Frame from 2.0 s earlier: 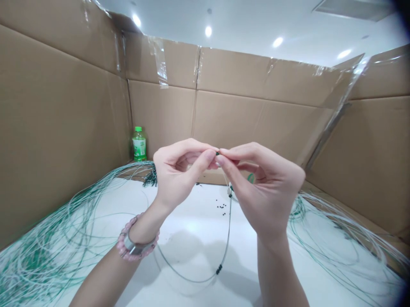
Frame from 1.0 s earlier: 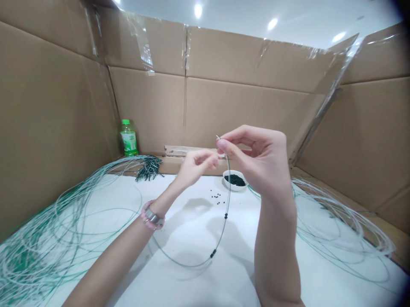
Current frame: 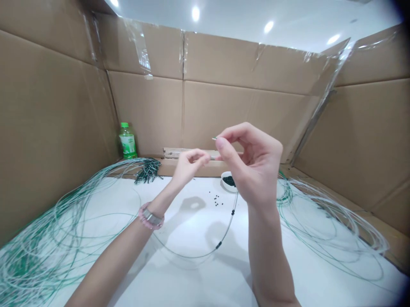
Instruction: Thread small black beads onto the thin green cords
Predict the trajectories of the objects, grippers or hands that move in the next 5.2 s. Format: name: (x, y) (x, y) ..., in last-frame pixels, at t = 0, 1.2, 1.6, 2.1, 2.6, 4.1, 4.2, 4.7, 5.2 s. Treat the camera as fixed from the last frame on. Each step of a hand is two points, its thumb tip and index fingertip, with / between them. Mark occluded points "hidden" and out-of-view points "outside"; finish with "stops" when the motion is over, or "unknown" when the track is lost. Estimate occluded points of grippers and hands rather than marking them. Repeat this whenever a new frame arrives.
thin green and white cord pair: (205, 255) (177, 296) (184, 265) (179, 259) (181, 262) (179, 266) (178, 267) (176, 267) (175, 269)
small black bead: (233, 211) (217, 240) (218, 221) (212, 221) (212, 223) (212, 224) (211, 225) (209, 220) (208, 224)
left hand: (212, 156)/(210, 160) (196, 143)/(199, 150) (197, 146)/(202, 152) (194, 145)/(200, 150) (191, 139)/(198, 150) (193, 142)/(199, 151) (192, 142)/(198, 151) (190, 143)/(198, 149) (188, 143)/(196, 150)
right hand: (220, 141)/(218, 147) (202, 164)/(199, 160) (204, 161)/(200, 156) (202, 161)/(199, 158) (202, 157)/(199, 157) (202, 158)/(200, 156) (201, 159)/(198, 156) (201, 154)/(197, 154) (198, 156)/(194, 156)

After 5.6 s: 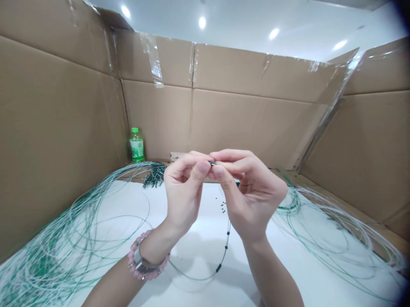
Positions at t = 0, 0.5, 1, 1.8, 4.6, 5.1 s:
thin green and white cord pair: (206, 278) (207, 277) (208, 274) (209, 282) (274, 288) (259, 278)
small black bead: (212, 163) (211, 160) (216, 163) (216, 159) (284, 229) (275, 234)
right hand: (217, 167)/(215, 174) (216, 167)/(213, 165) (220, 169)/(216, 167) (218, 167)/(216, 167) (262, 162)/(268, 170) (255, 159)/(259, 165)

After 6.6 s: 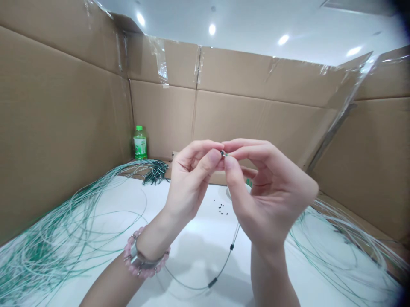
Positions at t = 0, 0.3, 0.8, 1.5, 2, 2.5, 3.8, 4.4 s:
thin green and white cord pair: (200, 288) (202, 286) (202, 278) (193, 289) (195, 287) (197, 286) (209, 278) (215, 273)
left hand: (224, 150)/(222, 149) (225, 151)/(224, 148) (222, 154)/(225, 151) (216, 147)/(221, 148) (222, 155)/(227, 156) (222, 156)/(223, 158) (212, 188)/(210, 187) (222, 211)/(219, 210)
right hand: (227, 165)/(229, 163) (227, 166)/(228, 163) (227, 166)/(223, 165) (227, 162)/(225, 156) (227, 166)/(222, 163) (230, 162)/(223, 160) (237, 161)/(236, 166) (241, 161)/(241, 168)

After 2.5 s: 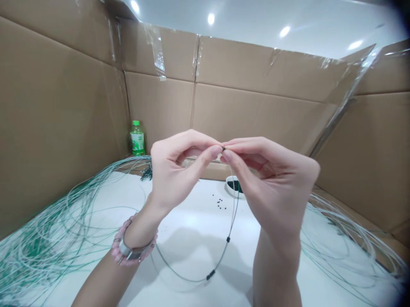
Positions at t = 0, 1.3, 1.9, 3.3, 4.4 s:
thin green and white cord pair: (197, 281) (209, 271) (215, 266) (205, 271) (203, 283)
left hand: (223, 150)/(224, 151) (211, 183)/(209, 182) (221, 205)/(218, 204) (225, 153)/(227, 152) (227, 161)/(233, 158)
right hand: (231, 155)/(223, 153) (237, 155)/(236, 160) (241, 155)/(241, 162) (233, 159)/(229, 161) (233, 162)/(233, 165)

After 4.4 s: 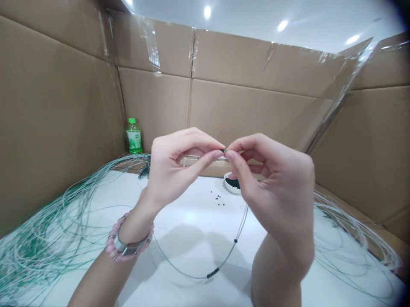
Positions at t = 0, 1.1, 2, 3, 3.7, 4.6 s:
thin green and white cord pair: (199, 278) (201, 277) (200, 272) (197, 274) (188, 289) (189, 289)
small black bead: (224, 151) (223, 152) (221, 147) (219, 147) stops
left hand: (223, 157)/(228, 153) (223, 158)/(231, 156) (222, 149)/(221, 150) (223, 151)/(218, 151) (214, 148)/(219, 152) (216, 142)/(216, 149)
right hand: (229, 157)/(229, 161) (231, 155)/(229, 160) (227, 148)/(225, 153) (231, 154)/(224, 160) (222, 150)/(218, 151) (221, 149)/(234, 128)

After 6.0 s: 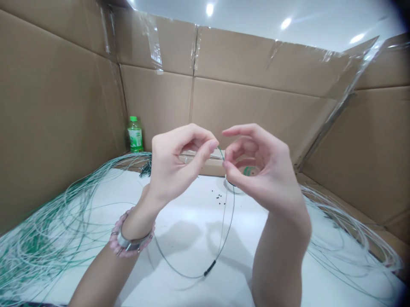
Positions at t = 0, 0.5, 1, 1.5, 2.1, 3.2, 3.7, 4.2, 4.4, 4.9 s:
thin green and white cord pair: (197, 277) (202, 267) (202, 268) (201, 267) (202, 268) (219, 263) (224, 268) (229, 270) stops
small black bead: hidden (233, 187) (234, 190) (233, 189) (236, 192) (248, 192) (252, 195) (257, 197) stops
left hand: (219, 146)/(217, 150) (225, 144)/(220, 149) (223, 145)/(221, 148) (215, 135)/(219, 142) (220, 143)/(221, 149) unknown
right hand: (228, 167)/(225, 139) (221, 150)/(220, 153) (222, 150)/(223, 155) (221, 149)/(222, 154) (222, 151)/(222, 154) (233, 148)/(233, 156) (237, 149)/(237, 157) (240, 148)/(240, 157) stops

